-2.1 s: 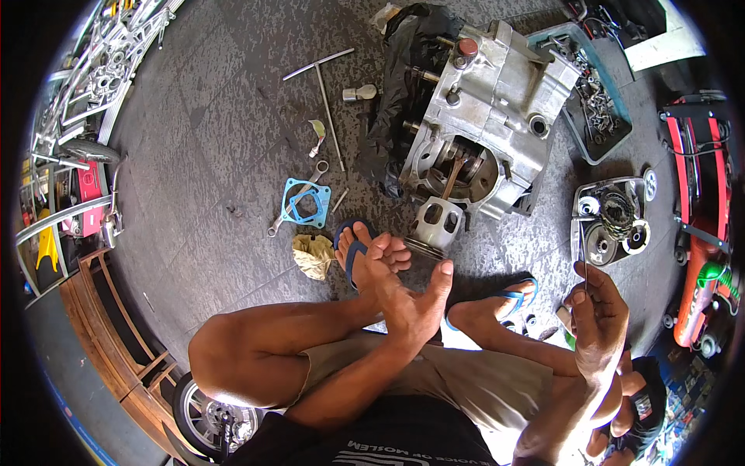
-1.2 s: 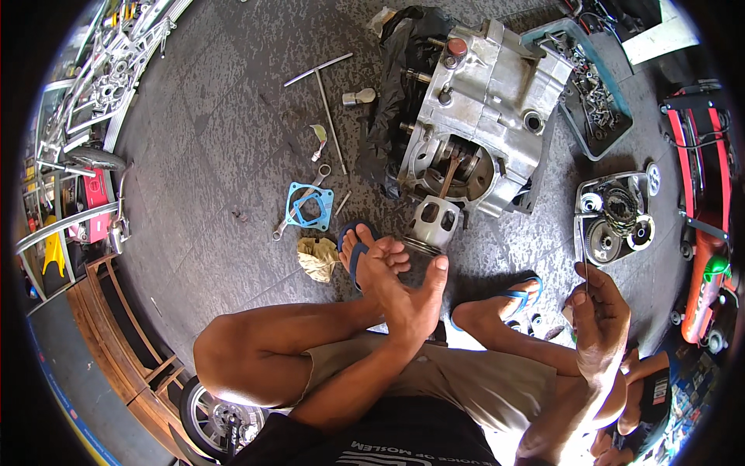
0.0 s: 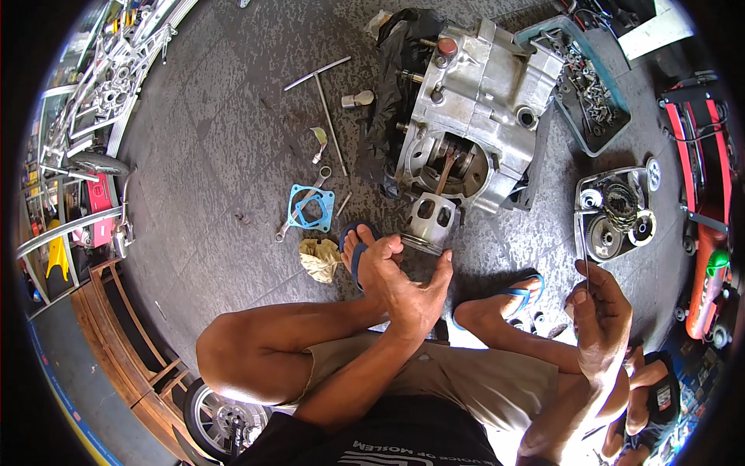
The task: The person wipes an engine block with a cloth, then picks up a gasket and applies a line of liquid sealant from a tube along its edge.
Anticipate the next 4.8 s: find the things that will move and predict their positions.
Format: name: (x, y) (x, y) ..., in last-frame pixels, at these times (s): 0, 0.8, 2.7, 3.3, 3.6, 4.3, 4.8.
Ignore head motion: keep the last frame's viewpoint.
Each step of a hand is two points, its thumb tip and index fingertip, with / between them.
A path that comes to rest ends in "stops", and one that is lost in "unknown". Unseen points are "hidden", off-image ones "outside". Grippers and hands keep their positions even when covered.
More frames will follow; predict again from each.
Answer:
silver piston: (430, 224) (424, 223) (432, 237) (441, 237) (452, 237) (436, 239) (426, 236)
yellow-handled screwdriver: (585, 268) (586, 274) (566, 264) (572, 262) (570, 260) (568, 261) (570, 267)
left hand: (445, 258)/(400, 240) (445, 254)/(400, 231) (430, 248)/(402, 232) (421, 245)/(409, 237) (454, 252)/(413, 239) (450, 268)/(401, 243) (441, 267)/(397, 242)
right hand: (581, 291)/(580, 268) (582, 295)/(580, 272) (562, 283)/(562, 266) (568, 286)/(568, 266) (566, 284)/(565, 262) (563, 281)/(564, 263) (566, 287)/(567, 268)

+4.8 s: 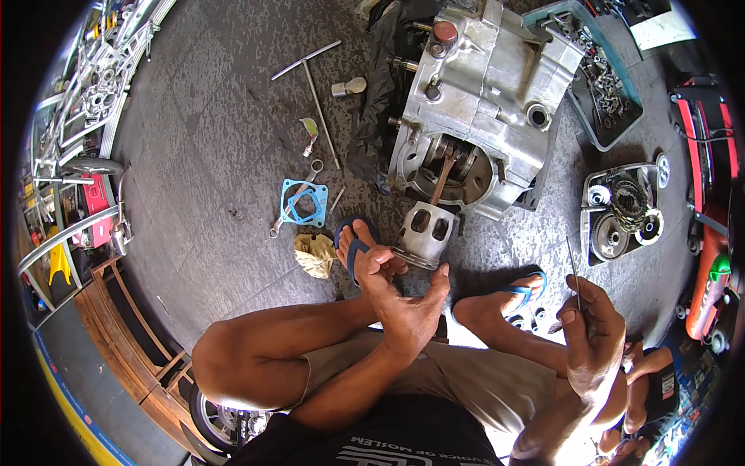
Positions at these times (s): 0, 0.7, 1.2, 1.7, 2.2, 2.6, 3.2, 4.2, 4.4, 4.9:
yellow-handled screwdriver: (576, 283) (570, 287) (578, 295) (573, 296) (565, 289) (563, 291) (484, 296) (389, 206) stops
beige cloth rag: (313, 255) (313, 255) (313, 255) (313, 255) (313, 255) (313, 255) (313, 255) (356, 269) (354, 270) (324, 290)
left hand: (439, 273)/(392, 250) (453, 247)/(381, 214) (374, 206)/(387, 205) (420, 231)/(421, 227) (425, 234)/(436, 225) (413, 223)/(406, 201) (147, 407)/(142, 374) (345, 252)/(350, 238) (342, 247)/(349, 244) (315, 263)/(311, 268)
right hand: (570, 306)/(572, 282) (563, 311)/(566, 282) (571, 319)/(574, 291) (566, 319)/(570, 293) (563, 315)/(565, 292) (559, 314)/(563, 293) (485, 310)/(484, 302) (353, 256)/(353, 246) (360, 265)/(364, 256) (172, 459)/(170, 440)

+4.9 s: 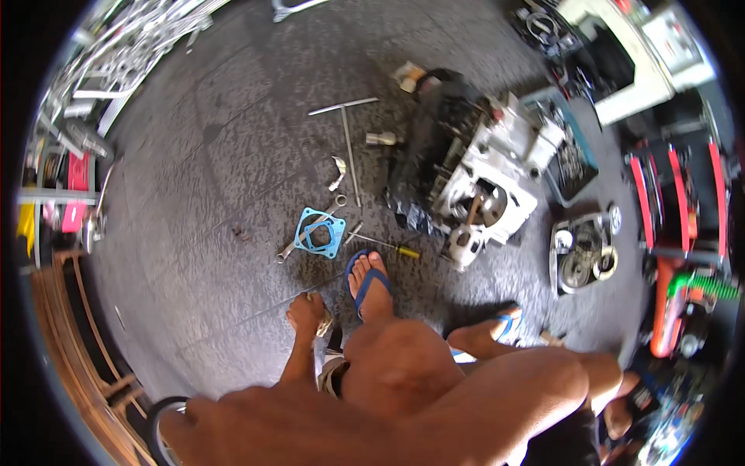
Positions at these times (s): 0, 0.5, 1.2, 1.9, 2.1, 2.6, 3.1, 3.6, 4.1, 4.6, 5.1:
beige cloth rag: (322, 322) (321, 340) (399, 287) (417, 284) (416, 284) (424, 289) (432, 292) (433, 290) (434, 290) (418, 287) (445, 303)
left hand: (318, 293)/(311, 300) (312, 312)/(314, 323) (389, 263)/(388, 256) (441, 210)/(438, 207) (437, 209)/(437, 206) (410, 209)/(410, 200) (440, 211)/(438, 205) (432, 202)/(431, 197) (452, 186)/(451, 186) (397, 282)/(397, 286) (311, 237)/(302, 234)
right hand: (239, 465)/(231, 437) (481, 334)/(473, 336) (394, 292)/(402, 277) (421, 290)/(422, 281) (423, 287)/(424, 279) (432, 283)/(434, 273) (438, 279)/(440, 273) (439, 280)/(442, 273) (443, 283)/(447, 272) (427, 293)/(424, 285) (466, 318)/(467, 306)

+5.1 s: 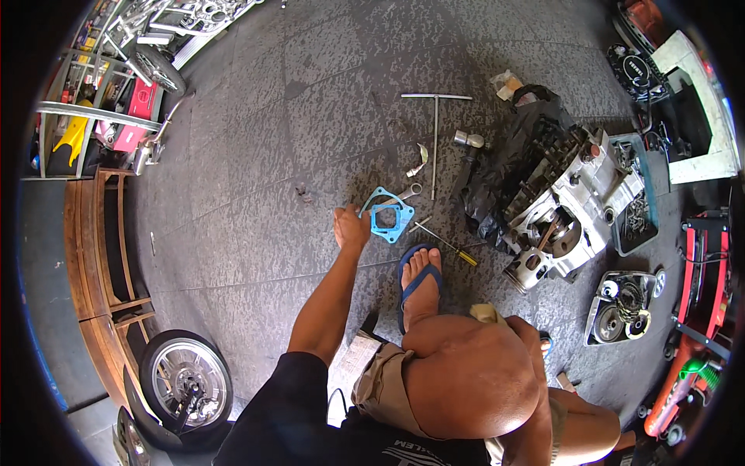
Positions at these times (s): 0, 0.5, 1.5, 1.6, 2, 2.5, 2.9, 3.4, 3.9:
beige cloth rag: (485, 313) (611, 290) (662, 205) (650, 191) (606, 161) (612, 167) stops
large blue-green gasket: (387, 214) (357, 214) (449, 268) (497, 298) (634, 444) (639, 427) (624, 391) (548, 368) (551, 379)
left hand: (365, 213)/(356, 209) (340, 211)/(341, 215) (377, 271)/(364, 260) (411, 303)/(396, 281) (469, 416)/(477, 368) (584, 431)/(616, 384) (508, 456)/(515, 414) (510, 395)/(502, 400) (507, 403)/(497, 405)
right hand: (502, 335)/(505, 322) (622, 309)/(620, 296) (677, 220)/(678, 209) (667, 212)/(669, 198) (648, 189)/(625, 176) (671, 329)/(647, 328) (619, 397)/(604, 388) (574, 395)/(552, 384) (556, 391)/(528, 391)

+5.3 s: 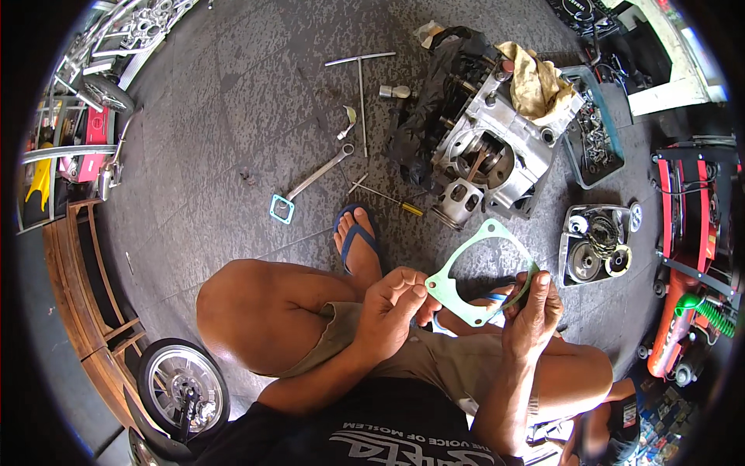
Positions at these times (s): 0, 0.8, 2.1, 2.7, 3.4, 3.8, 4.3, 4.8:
left hand: (422, 285)/(432, 287) (431, 292)/(431, 292) (439, 295)/(439, 296) (454, 314)/(450, 314) (446, 312)/(443, 312) (445, 303)/(447, 304) (450, 307)/(445, 288) (448, 302)/(458, 314)
right hand: (547, 274)/(521, 280) (554, 276)/(526, 286) (507, 301)/(489, 313) (492, 305)/(467, 291) (535, 303)/(511, 305) (533, 312)/(502, 306) (504, 320)/(506, 319) (481, 332)/(484, 332)

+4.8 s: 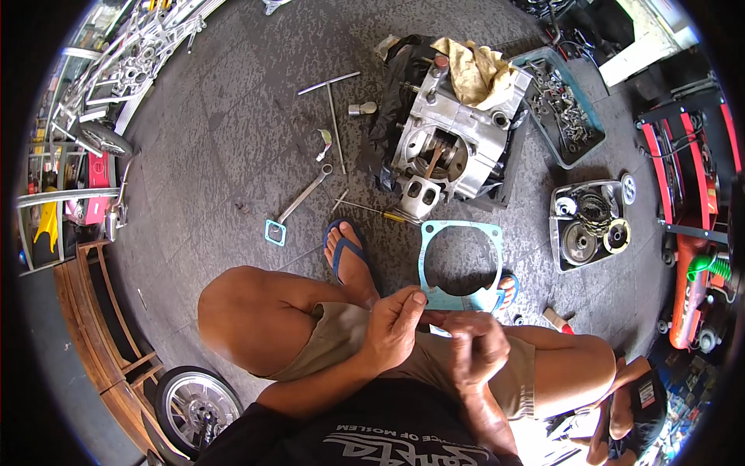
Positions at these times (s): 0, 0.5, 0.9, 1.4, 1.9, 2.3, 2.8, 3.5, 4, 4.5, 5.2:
large blue-green gasket: (461, 266) (462, 263) (468, 263) (466, 265) (472, 281) (461, 276) (453, 272) (458, 272) (458, 270) (438, 272) (491, 302)
left hand: (422, 296)/(438, 308) (416, 289)/(433, 302) (410, 290)/(421, 288) (424, 296)/(430, 300) (430, 310)/(434, 309) (433, 311)/(436, 310) (428, 310)/(429, 308) (416, 308)/(414, 307) (419, 311)/(416, 308) (408, 308)/(417, 292) (452, 340)/(456, 331)
right hand: (459, 322)/(463, 322) (484, 302)/(476, 311) (489, 302)/(480, 313) (486, 305)/(475, 319) (455, 322)/(451, 311) (474, 317)/(468, 317) (486, 311)/(475, 316) (478, 316)/(476, 326) (492, 314)/(488, 313) (442, 324)/(440, 310) (483, 341)/(475, 335)

